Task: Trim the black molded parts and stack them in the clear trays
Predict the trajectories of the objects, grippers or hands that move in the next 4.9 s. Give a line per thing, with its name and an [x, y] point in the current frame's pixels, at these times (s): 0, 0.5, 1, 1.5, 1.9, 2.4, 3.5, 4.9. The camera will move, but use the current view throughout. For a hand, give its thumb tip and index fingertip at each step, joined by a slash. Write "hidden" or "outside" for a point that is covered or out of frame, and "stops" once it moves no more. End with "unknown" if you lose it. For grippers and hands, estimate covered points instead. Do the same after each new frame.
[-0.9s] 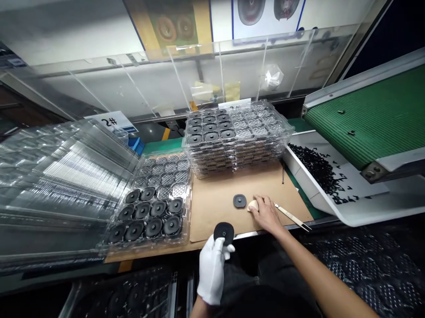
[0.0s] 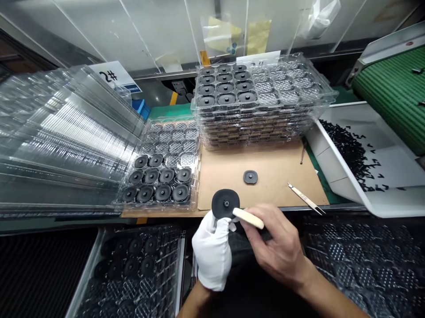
black molded rounded part: [226, 204] [228, 207] [233, 208] [238, 224] [241, 230] [248, 240] [236, 203] [239, 209]
cream wedge-shaped pad: [248, 218] [242, 231] [248, 217] [252, 218] [256, 222] [263, 229] [246, 222] [260, 215]
left hand: [226, 214]/[230, 215] [223, 215]/[227, 214] [228, 214]/[232, 212] [227, 222]/[238, 218] [231, 223]/[243, 218] [239, 225]/[248, 234] [231, 209]/[235, 210] [236, 218]/[242, 225]
right hand: [249, 228]/[243, 217] [246, 237]/[237, 221] [251, 222]/[242, 211] [255, 222]/[246, 216] [258, 224]/[248, 222] [270, 228]/[256, 229] [250, 228]/[242, 221] [261, 219]/[255, 214]

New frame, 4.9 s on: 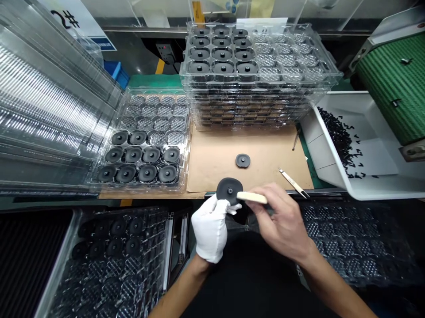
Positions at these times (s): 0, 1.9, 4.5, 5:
black molded rounded part: [230, 191] [210, 184] hidden hidden
cream wedge-shaped pad: [252, 197] [272, 186] [253, 162] [249, 141]
left hand: [226, 200]/[232, 206] [219, 185]/[220, 187] [256, 19]/[250, 15] [276, 21]/[276, 35]
right hand: [253, 200]/[247, 196] [268, 191]/[266, 184] [253, 167]/[254, 158] [245, 161]/[251, 139]

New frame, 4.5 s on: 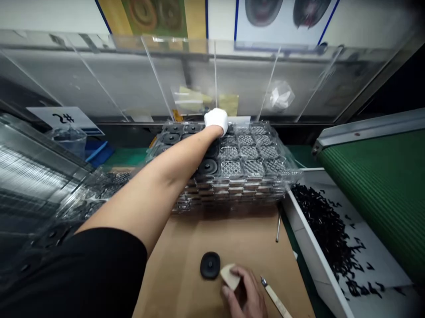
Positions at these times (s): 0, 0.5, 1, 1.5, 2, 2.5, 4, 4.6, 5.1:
black molded rounded part: [210, 265] [214, 272] outside outside outside outside outside outside outside
cream wedge-shaped pad: [230, 276] [218, 251] outside outside outside outside outside outside outside
left hand: [226, 122]/[221, 119] [215, 164]/[221, 167] outside unknown
right hand: [229, 287]/[230, 268] [213, 287]/[219, 251] outside unknown

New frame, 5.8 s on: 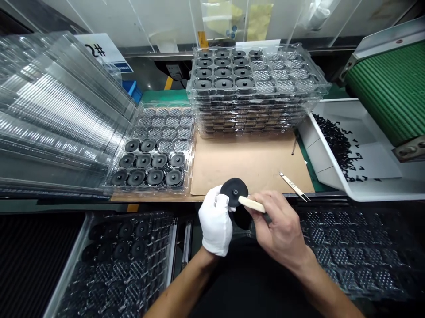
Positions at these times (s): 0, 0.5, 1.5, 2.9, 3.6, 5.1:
black molded rounded part: [234, 193] [233, 183] [243, 192] [244, 199] [235, 197] [239, 203]
cream wedge-shaped pad: [252, 204] [249, 204] [265, 190] [256, 197] [251, 176] [255, 173]
left hand: [223, 194]/[229, 188] [231, 191]/[235, 192] [239, 199]/[244, 202] [240, 203]/[244, 208] [232, 203]/[237, 212] [246, 209]/[242, 188]
right hand: [253, 208]/[247, 203] [254, 208]/[246, 198] [268, 194]/[262, 189] [255, 203]/[249, 199] [254, 179]/[257, 170] [251, 206]/[247, 196]

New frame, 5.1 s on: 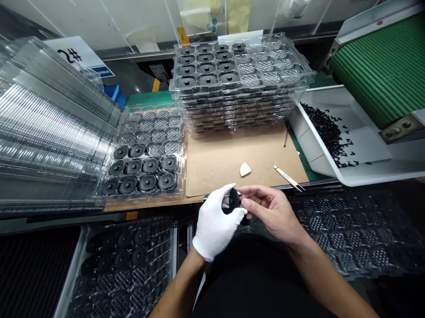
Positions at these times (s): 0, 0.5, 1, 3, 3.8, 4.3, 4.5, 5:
black molded rounded part: [232, 201] [234, 201] [235, 199] [240, 208] [239, 219] [239, 227] stops
cream-handled trimming knife: [288, 178] [288, 178] [288, 178] hidden [269, 181] [261, 206] stops
left hand: [240, 206]/[235, 185] [241, 206]/[240, 188] [242, 206]/[241, 188] [235, 200]/[250, 194] [225, 200]/[257, 207] [226, 204]/[258, 222] [226, 204]/[258, 223] [226, 203]/[255, 217]
right hand: [243, 202]/[239, 193] [240, 199]/[236, 193] [241, 200]/[238, 194] [262, 179]/[260, 173] [271, 187]/[267, 191] [249, 229]/[266, 217] stops

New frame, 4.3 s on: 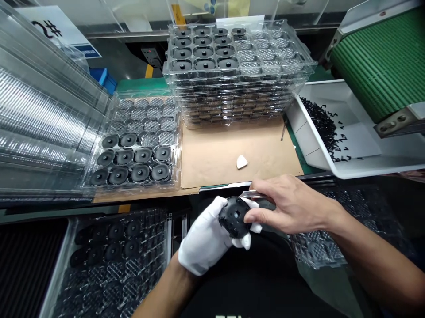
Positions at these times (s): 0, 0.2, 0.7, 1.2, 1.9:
black molded rounded part: [235, 216] [235, 218] [235, 215] [235, 208] [232, 194]
cream-handled trimming knife: [258, 194] [257, 196] [255, 193] [264, 186] [254, 184]
left hand: [222, 194]/[255, 211] [222, 193]/[254, 212] [222, 193]/[251, 206] [231, 195]/[247, 201] [239, 198]/[235, 181]
right hand: [245, 217]/[262, 207] [245, 218]/[261, 207] [244, 215]/[264, 206] [244, 204]/[249, 199] [236, 193]/[237, 195]

